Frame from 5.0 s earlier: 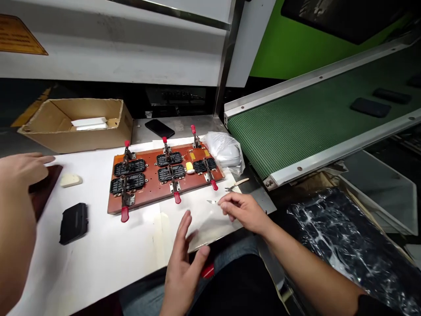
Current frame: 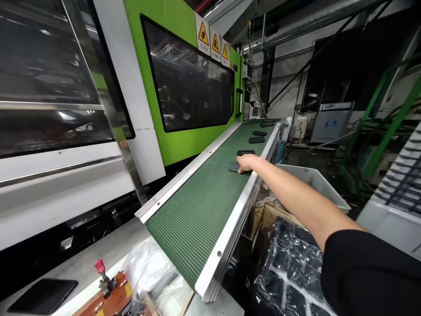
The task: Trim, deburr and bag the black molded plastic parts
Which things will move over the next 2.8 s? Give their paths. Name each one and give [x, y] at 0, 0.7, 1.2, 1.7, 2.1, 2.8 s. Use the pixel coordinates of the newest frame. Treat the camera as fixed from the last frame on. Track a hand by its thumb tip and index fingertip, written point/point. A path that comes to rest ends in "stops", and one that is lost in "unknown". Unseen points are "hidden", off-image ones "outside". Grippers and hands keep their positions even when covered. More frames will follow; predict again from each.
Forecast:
black molded plastic part: [236, 166] hidden hidden outside hidden outside

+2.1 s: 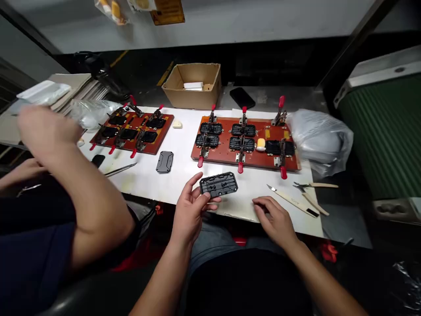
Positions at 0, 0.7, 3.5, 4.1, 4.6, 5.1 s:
black molded plastic part: [218, 184] [265, 118] hidden hidden hidden [277, 133]
black molded plastic part: [243, 130] [243, 130] [243, 130] [243, 130] [239, 126] [234, 153]
left hand: [211, 192]/[200, 174] [255, 120]/[250, 113] unknown
right hand: [256, 207]/[251, 202] [260, 207]/[252, 204] [246, 98]/[244, 104] [235, 97]/[239, 103] [241, 128]/[244, 129] [270, 210]/[261, 197]

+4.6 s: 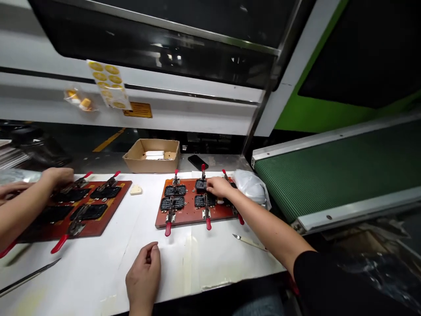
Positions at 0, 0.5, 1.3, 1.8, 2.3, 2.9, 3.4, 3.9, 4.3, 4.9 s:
black molded plastic part: [203, 185] [204, 210] [207, 287] [191, 313] [191, 315] [185, 297] [194, 291] [133, 115] [193, 256] [217, 300]
cream-handled trimming knife: [250, 242] [250, 242] [250, 242] [250, 242] [250, 242] [250, 242] [252, 246] [248, 252] [253, 268] [234, 313]
cream-handled nippers: [268, 222] [268, 222] [240, 262] [219, 302] [223, 292] [261, 229] [263, 226] stops
right hand: [206, 188]/[209, 188] [245, 257]/[235, 247] [246, 277]/[231, 255] outside/[204, 308] outside/[223, 306] [260, 233]/[257, 225] [256, 252]/[250, 245] [253, 258]/[247, 256] [255, 262]/[244, 261] [243, 313]/[227, 303]

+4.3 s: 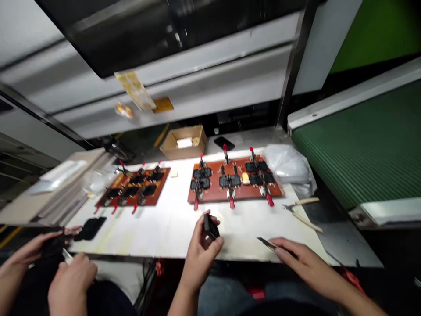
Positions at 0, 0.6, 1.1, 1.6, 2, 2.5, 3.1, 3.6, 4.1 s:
black molded plastic part: [211, 227] [233, 266] [238, 267] [250, 277] [253, 280] [246, 254] [231, 266] [240, 259] [244, 267]
cream-handled trimming knife: [278, 249] [243, 280] [248, 279] [258, 255] [265, 243] [257, 249] [246, 257] [252, 274] [256, 247]
left hand: [217, 229]/[207, 209] [243, 285]/[237, 251] [248, 286]/[241, 250] [259, 296]/[253, 256] [265, 307]/[257, 261] [245, 272]/[228, 235] [236, 280]/[234, 246] [245, 276]/[242, 243] [248, 283]/[248, 249]
right hand: [275, 245]/[264, 241] [253, 288]/[238, 274] [255, 285]/[243, 274] [250, 268]/[260, 262] [250, 251]/[258, 246] unknown

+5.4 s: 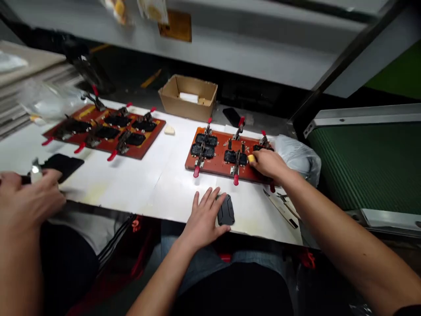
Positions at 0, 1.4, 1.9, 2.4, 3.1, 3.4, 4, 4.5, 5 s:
small yellow cylindrical tool: [252, 159] [232, 202] [234, 212] [233, 204] [234, 199] [239, 207] [236, 218] [239, 214] [252, 156]
left hand: [225, 228]/[225, 196] [231, 225]/[225, 198] [231, 225]/[226, 199] [231, 223]/[226, 197] [232, 221]/[228, 194] [231, 220]/[226, 195] [231, 221]/[228, 195] [229, 220]/[229, 195] [224, 221]/[225, 195]
right hand: [251, 162]/[253, 159] [230, 203]/[230, 199] [234, 209]/[231, 206] [236, 212]/[231, 207] [238, 203]/[234, 201] [236, 211]/[234, 205] [236, 210]/[232, 204] [249, 217]/[245, 204] [271, 155]/[265, 154]

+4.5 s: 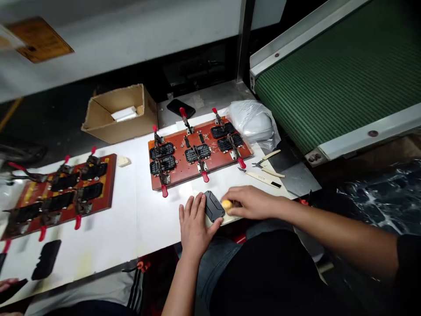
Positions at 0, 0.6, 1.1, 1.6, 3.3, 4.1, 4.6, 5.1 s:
black molded plastic part: [213, 206] [211, 210] [229, 220] [201, 282] [220, 210] [218, 211] [220, 210] [219, 214]
small yellow cylindrical tool: [226, 205] [212, 143] stops
left hand: [217, 218]/[205, 196] [213, 221]/[202, 199] [239, 228]/[220, 197] [210, 281]/[189, 266] [216, 212]/[207, 203] [214, 214]/[217, 207] [216, 214]/[220, 209] [227, 212]/[225, 208]
right hand: [227, 210]/[220, 200] [219, 142]/[216, 141] [298, 210]/[299, 202] unknown

